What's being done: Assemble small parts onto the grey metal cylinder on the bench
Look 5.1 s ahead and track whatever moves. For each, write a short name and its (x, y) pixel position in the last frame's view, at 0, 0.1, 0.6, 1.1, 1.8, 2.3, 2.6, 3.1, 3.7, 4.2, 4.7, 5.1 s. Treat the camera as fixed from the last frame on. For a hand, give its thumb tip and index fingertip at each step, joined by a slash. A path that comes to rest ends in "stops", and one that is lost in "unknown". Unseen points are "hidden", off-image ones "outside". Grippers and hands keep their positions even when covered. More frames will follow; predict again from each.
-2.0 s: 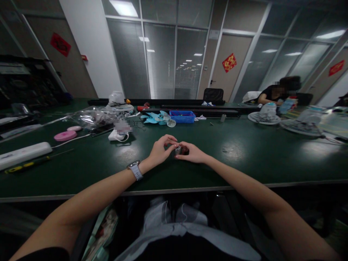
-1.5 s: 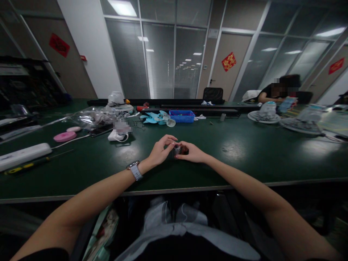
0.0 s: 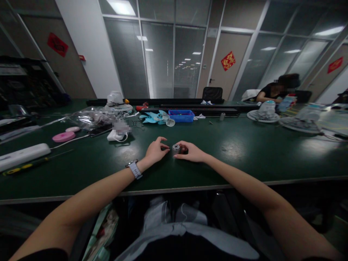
left hand: (169, 150)/(168, 141) (170, 150)/(168, 141) (177, 146)/(175, 139) (175, 145)/(175, 139) (176, 146)/(179, 146) (178, 148)/(178, 144) (178, 148)/(179, 145) (171, 143)/(171, 143) (171, 148)/(170, 147) (177, 145)/(177, 144) (177, 145)/(178, 144) (178, 148)/(180, 145)

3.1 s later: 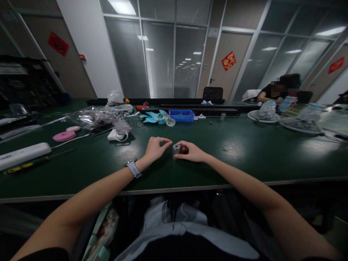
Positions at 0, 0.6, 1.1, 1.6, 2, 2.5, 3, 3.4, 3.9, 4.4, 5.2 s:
left hand: (172, 143)/(171, 143) (171, 148)/(171, 146) (177, 145)/(178, 143) (178, 145)/(179, 144) (178, 147)/(180, 145) (179, 148)/(178, 147) unknown

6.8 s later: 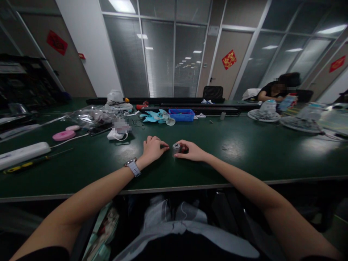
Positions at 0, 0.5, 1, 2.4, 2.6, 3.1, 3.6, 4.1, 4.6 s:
left hand: (169, 147)/(168, 146) (176, 143)/(177, 142) (176, 143)/(177, 143) (175, 142)/(176, 142) (170, 140)/(171, 141) (168, 147)/(168, 146) (170, 143)/(170, 141) (175, 143)/(175, 141) (177, 145)/(177, 141)

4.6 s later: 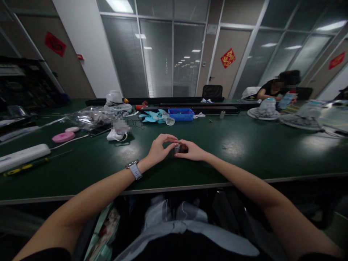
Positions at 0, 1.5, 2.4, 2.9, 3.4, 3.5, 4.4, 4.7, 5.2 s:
left hand: (176, 144)/(176, 140) (178, 145)/(176, 139) (163, 145)/(161, 139) (174, 141)/(172, 137) (175, 144)/(176, 139) (175, 144)/(176, 139) (173, 140)/(172, 136) (180, 154)/(178, 141) (178, 152)/(175, 139)
right hand: (176, 156)/(174, 147) (176, 156)/(175, 148) (176, 157)/(174, 147) (176, 157)/(174, 147) (176, 157)/(175, 147) (176, 156)/(175, 147) (178, 145)/(176, 145) (178, 143)/(177, 142) (184, 151)/(181, 149)

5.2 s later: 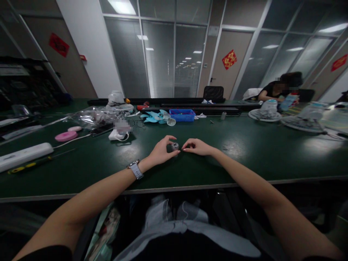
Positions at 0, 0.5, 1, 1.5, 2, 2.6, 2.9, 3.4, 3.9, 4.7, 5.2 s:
right hand: (184, 151)/(182, 150) (184, 152)/(181, 147) (178, 145)/(177, 139) (177, 146)/(173, 142) (179, 149)/(174, 137) (178, 145)/(175, 138) (181, 143)/(181, 133) (181, 152)/(178, 142) (180, 146)/(181, 132) (179, 149)/(179, 136) (181, 145)/(181, 134)

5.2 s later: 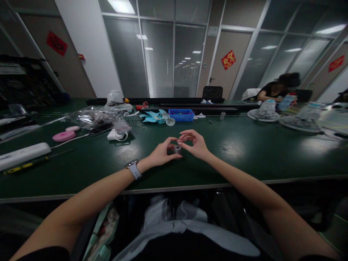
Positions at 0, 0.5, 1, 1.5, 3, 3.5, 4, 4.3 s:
left hand: (181, 157)/(179, 141) (176, 150)/(172, 136) (179, 153)/(175, 138) (180, 155)/(177, 139) (178, 152)/(175, 138) stops
right hand: (180, 145)/(181, 134) (183, 152)/(181, 138) (182, 143)/(185, 129) (179, 145)/(180, 132) (183, 152)/(179, 140) (176, 143)/(177, 130) stops

